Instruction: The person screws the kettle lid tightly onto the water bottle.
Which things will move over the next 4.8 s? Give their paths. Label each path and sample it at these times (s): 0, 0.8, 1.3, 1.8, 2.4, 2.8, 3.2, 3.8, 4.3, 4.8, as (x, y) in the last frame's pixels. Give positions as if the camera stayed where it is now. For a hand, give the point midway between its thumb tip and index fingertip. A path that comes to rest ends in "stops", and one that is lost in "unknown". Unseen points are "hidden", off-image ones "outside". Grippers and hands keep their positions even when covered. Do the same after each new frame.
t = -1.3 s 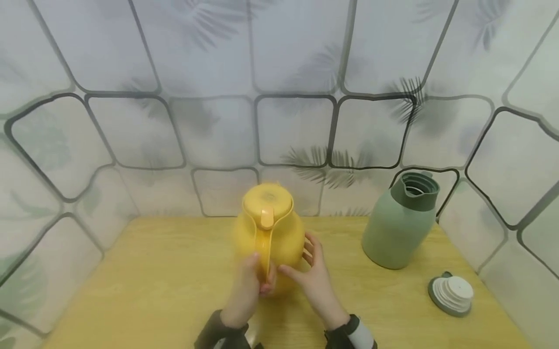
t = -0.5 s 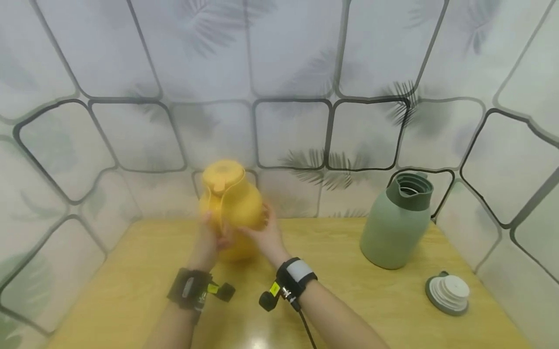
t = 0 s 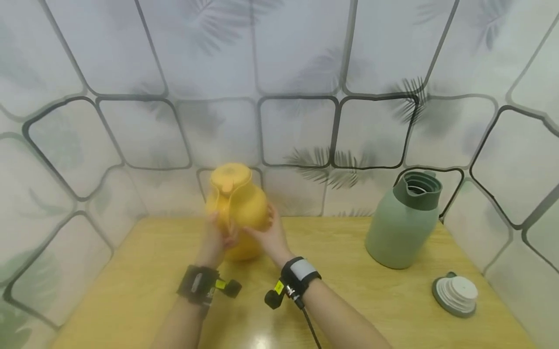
left hand: (224, 217) (225, 218) (226, 216) (231, 207) (328, 200) (361, 185) (370, 181) (383, 202) (387, 207) (387, 207)
right hand: (257, 214) (282, 235) (312, 246) (354, 248) (407, 232) (433, 214) (438, 211) (429, 216) stops

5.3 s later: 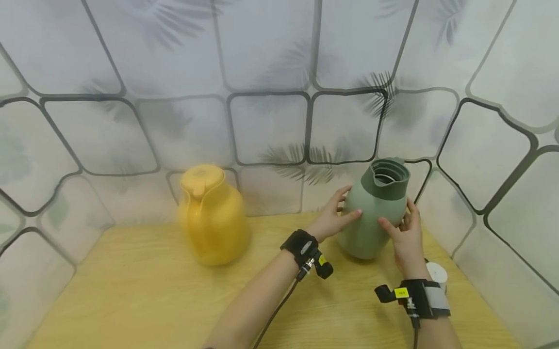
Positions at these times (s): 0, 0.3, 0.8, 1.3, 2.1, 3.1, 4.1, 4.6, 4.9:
green thermos kettle: (374, 211) (363, 215) (341, 230) (317, 250) (303, 267) (299, 271) stops
left hand: (355, 198) (345, 203) (319, 220) (295, 242) (281, 266) (278, 270) (285, 211) (306, 202) (307, 204)
right hand: (393, 206) (382, 209) (359, 224) (336, 243) (322, 260) (318, 264) (321, 270) (318, 292) (312, 292)

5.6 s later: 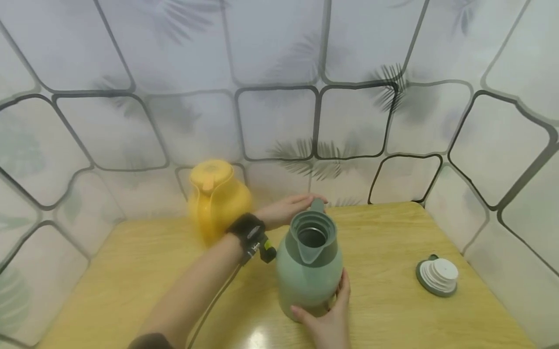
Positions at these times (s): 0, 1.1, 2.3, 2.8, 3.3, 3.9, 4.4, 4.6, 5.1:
left hand: (319, 200) (286, 197) (261, 231) (261, 233) (263, 230) (266, 238) (255, 237) (256, 236) (253, 246)
right hand: (319, 285) (320, 270) (325, 277) (325, 278) (322, 273) (325, 268) (326, 279) stops

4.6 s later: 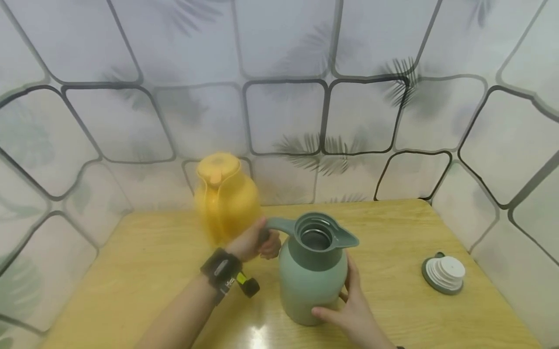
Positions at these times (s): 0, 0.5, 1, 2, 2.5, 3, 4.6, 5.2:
green thermos kettle: (314, 270) (314, 274) (310, 258) (307, 261) (306, 259) (303, 257) (306, 260) (309, 261)
left hand: (263, 231) (260, 240) (254, 258) (292, 301) (297, 302) (303, 306) (314, 304) (310, 293)
right hand: (329, 276) (328, 275) (328, 251) (327, 259) (323, 257) unknown

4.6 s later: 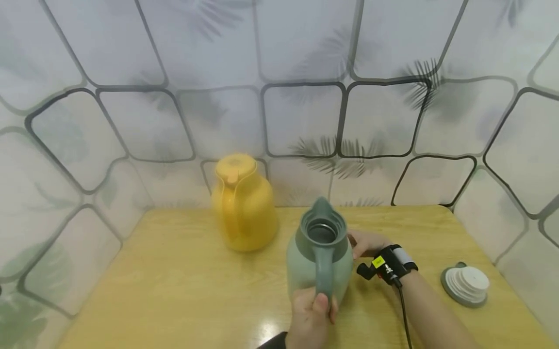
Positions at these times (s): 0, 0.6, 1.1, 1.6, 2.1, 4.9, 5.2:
left hand: (327, 305) (322, 294) (321, 294) (323, 287) stops

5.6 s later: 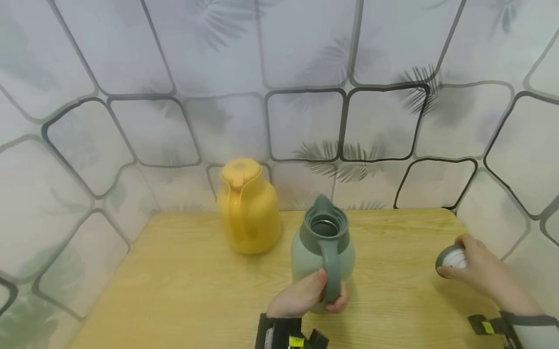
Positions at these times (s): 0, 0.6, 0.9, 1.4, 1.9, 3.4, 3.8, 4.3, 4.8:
green and white kettle lid: (452, 261) (427, 230) (421, 219) (411, 208) (398, 193) (334, 194) (329, 202) (326, 209) (326, 213)
right hand: (445, 254) (416, 220) (410, 211) (405, 204) (395, 192) (337, 200) (332, 208) (328, 217) (327, 223)

